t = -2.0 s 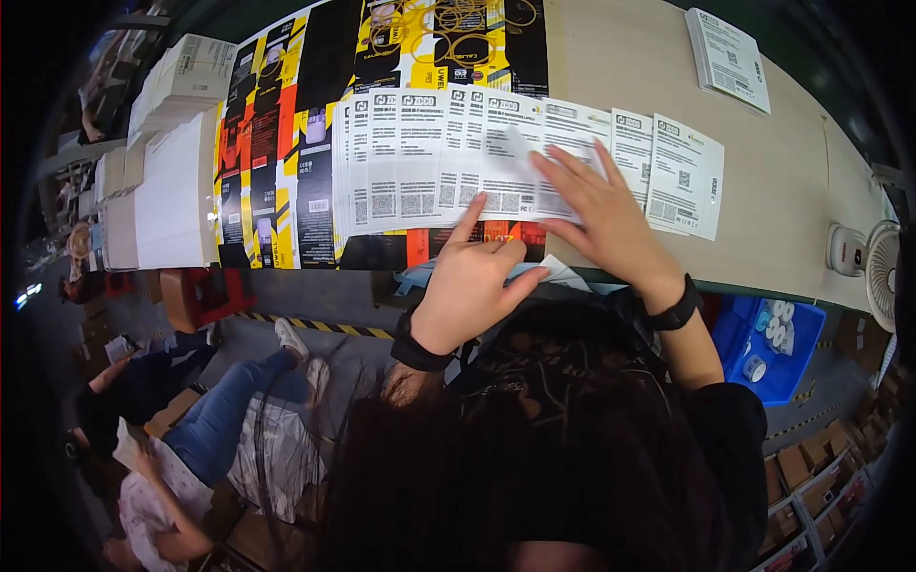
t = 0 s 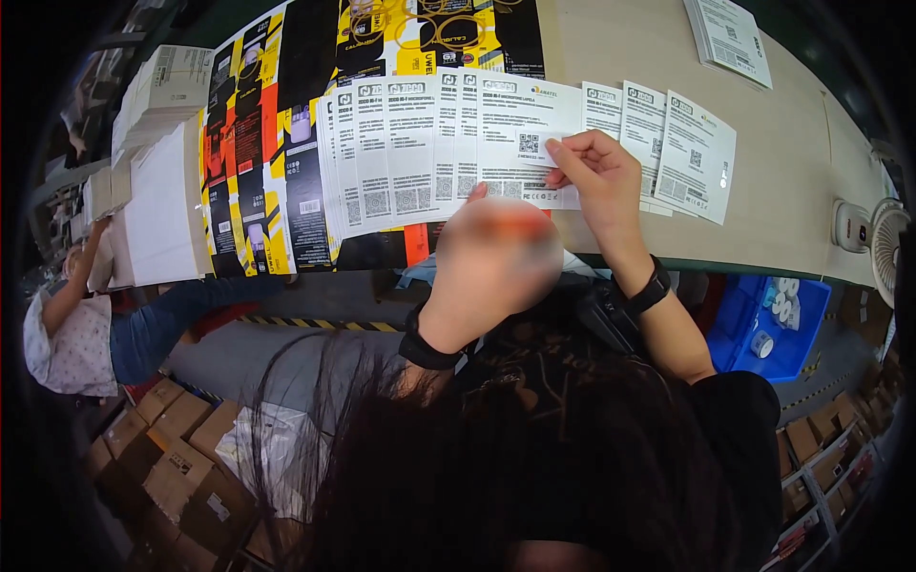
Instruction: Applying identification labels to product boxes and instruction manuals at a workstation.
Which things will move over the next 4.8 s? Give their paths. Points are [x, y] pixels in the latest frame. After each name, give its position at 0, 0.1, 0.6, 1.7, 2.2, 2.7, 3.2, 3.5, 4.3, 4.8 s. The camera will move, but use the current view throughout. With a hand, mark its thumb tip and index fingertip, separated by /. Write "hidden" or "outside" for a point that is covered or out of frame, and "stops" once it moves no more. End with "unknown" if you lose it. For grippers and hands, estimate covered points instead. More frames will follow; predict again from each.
white printed card: [527, 140] [527, 140] [527, 140] [525, 138] [559, 139] [561, 141] [593, 118] stops
QR code sticker: hidden hidden hidden hidden hidden hidden hidden hidden [616, 80] [571, 111]
blue label backing strip: hidden [574, 265] [567, 262] [565, 267] [588, 265] [570, 269] [549, 242] [555, 243] [568, 243] [572, 250]
right hand: [549, 146]/[552, 150] [551, 145]/[554, 150] [548, 143]/[552, 149] [525, 221]/[513, 149] [555, 216]/[556, 143] [551, 203]/[544, 130] [592, 229]/[580, 176] [566, 242]/[563, 216] [606, 198]/[626, 115] [570, 226]/[590, 129]

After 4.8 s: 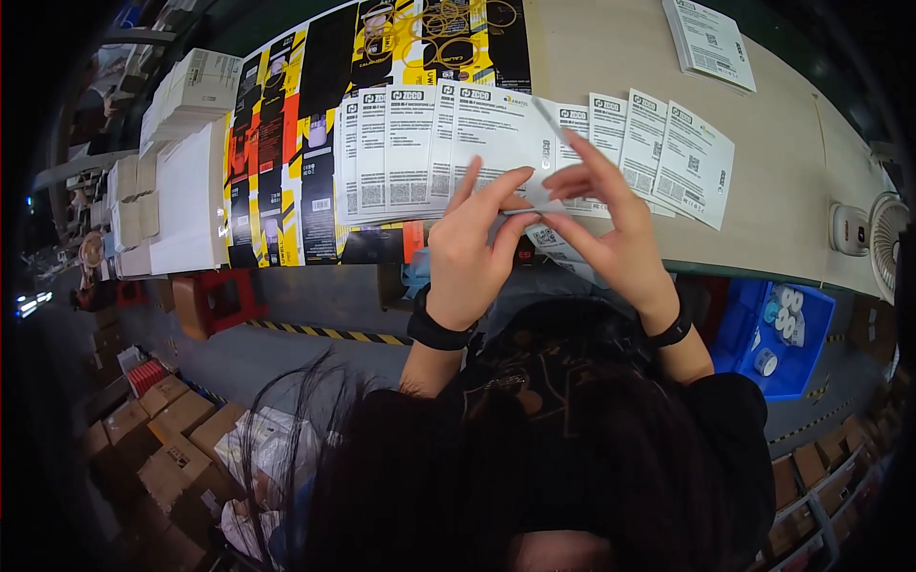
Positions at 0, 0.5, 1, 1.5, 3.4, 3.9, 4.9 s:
white printed card: [505, 143] [505, 143] [505, 143] [505, 143] [505, 143] [505, 143] [547, 142]
QR code sticker: [548, 117] [535, 115] [549, 91] [553, 83] [541, 93] [529, 85] [519, 125]
QR code sticker: [532, 209] [529, 213] [518, 150] [511, 152] [512, 153] [508, 153] hidden
blue label backing strip: [551, 243] [544, 249] [528, 266] [529, 266] [531, 267] [529, 269] [508, 284]
left hand: [529, 214]/[531, 172] [522, 220]/[513, 185] [532, 236]/[512, 237] [531, 240]/[511, 242] [531, 244]/[512, 243] [531, 243]/[511, 243] [510, 260]/[490, 258]
right hand: [550, 222]/[565, 132] [551, 203]/[560, 114] [534, 143]/[561, 97] [527, 149]/[563, 95] [524, 151]/[555, 100] [510, 161]/[540, 96] [525, 214]/[518, 152]

